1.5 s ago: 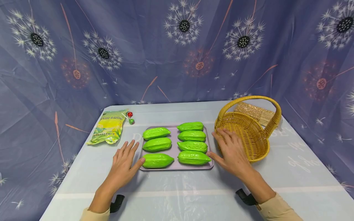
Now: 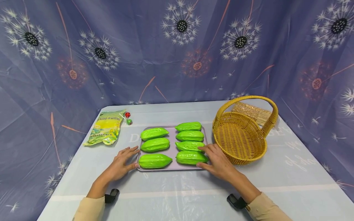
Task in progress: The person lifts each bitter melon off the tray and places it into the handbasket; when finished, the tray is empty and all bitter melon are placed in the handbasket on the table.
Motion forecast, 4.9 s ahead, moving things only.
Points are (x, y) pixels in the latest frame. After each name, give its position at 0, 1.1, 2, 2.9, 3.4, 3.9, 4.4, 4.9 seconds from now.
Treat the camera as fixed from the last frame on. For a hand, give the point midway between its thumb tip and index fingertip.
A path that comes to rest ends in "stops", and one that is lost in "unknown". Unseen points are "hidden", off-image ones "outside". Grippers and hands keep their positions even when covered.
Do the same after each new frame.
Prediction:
green bitter melon: (191, 158) (193, 159) (193, 159) (197, 156) (215, 142) (233, 130) (235, 122) (234, 118)
right hand: (198, 158) (198, 160) (197, 159) (202, 156) (221, 142) (240, 130) (242, 120) (239, 117)

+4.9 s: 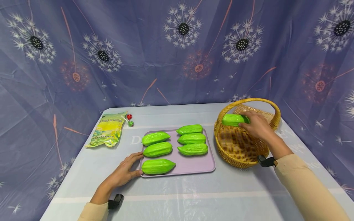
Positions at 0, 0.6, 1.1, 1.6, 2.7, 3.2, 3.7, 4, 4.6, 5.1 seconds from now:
green bitter melon: (236, 120) (234, 122) (233, 125) (234, 128) stops
right hand: (241, 119) (239, 121) (238, 124) (238, 127) (239, 127) (237, 121) (233, 119) (231, 124) (220, 137) (206, 145)

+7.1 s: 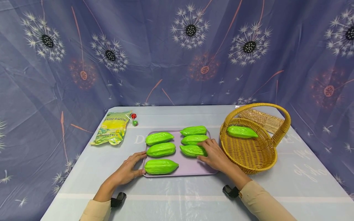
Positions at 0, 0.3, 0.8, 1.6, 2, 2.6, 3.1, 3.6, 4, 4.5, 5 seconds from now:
green bitter melon: (195, 151) (194, 152) (196, 149) (223, 138) (239, 137) (246, 135) (244, 132) (243, 135) (243, 137) (244, 139) (245, 139)
right hand: (198, 152) (198, 153) (200, 151) (229, 139) (246, 139) (254, 136) (249, 131) (247, 134) (247, 136) (248, 139) (249, 139)

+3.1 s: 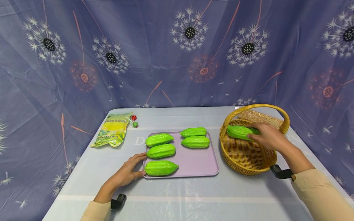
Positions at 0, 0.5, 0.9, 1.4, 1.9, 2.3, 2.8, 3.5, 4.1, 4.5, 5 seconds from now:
green bitter melon: (243, 133) (242, 135) (243, 138) (244, 140) stops
right hand: (248, 132) (246, 135) (246, 137) (247, 140) stops

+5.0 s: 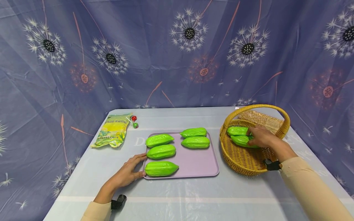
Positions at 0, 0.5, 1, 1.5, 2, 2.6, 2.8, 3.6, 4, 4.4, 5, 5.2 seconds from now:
right hand: (249, 141) (245, 134) (241, 136) (232, 143) (217, 149) (200, 150) (197, 148) (196, 142) stops

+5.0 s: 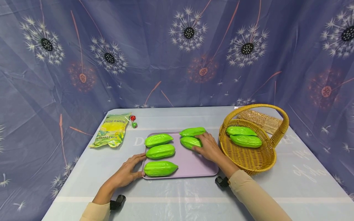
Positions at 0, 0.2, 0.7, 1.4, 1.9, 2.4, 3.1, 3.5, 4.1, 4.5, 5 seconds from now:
green bitter melon: (193, 143) (193, 144) (192, 144) (203, 144) (219, 144) (235, 143) (244, 145) (244, 145) (246, 148) stops
right hand: (194, 143) (194, 143) (194, 144) (207, 144) (224, 144) (242, 145) (250, 145) (250, 146) (252, 149) (252, 150) (253, 152)

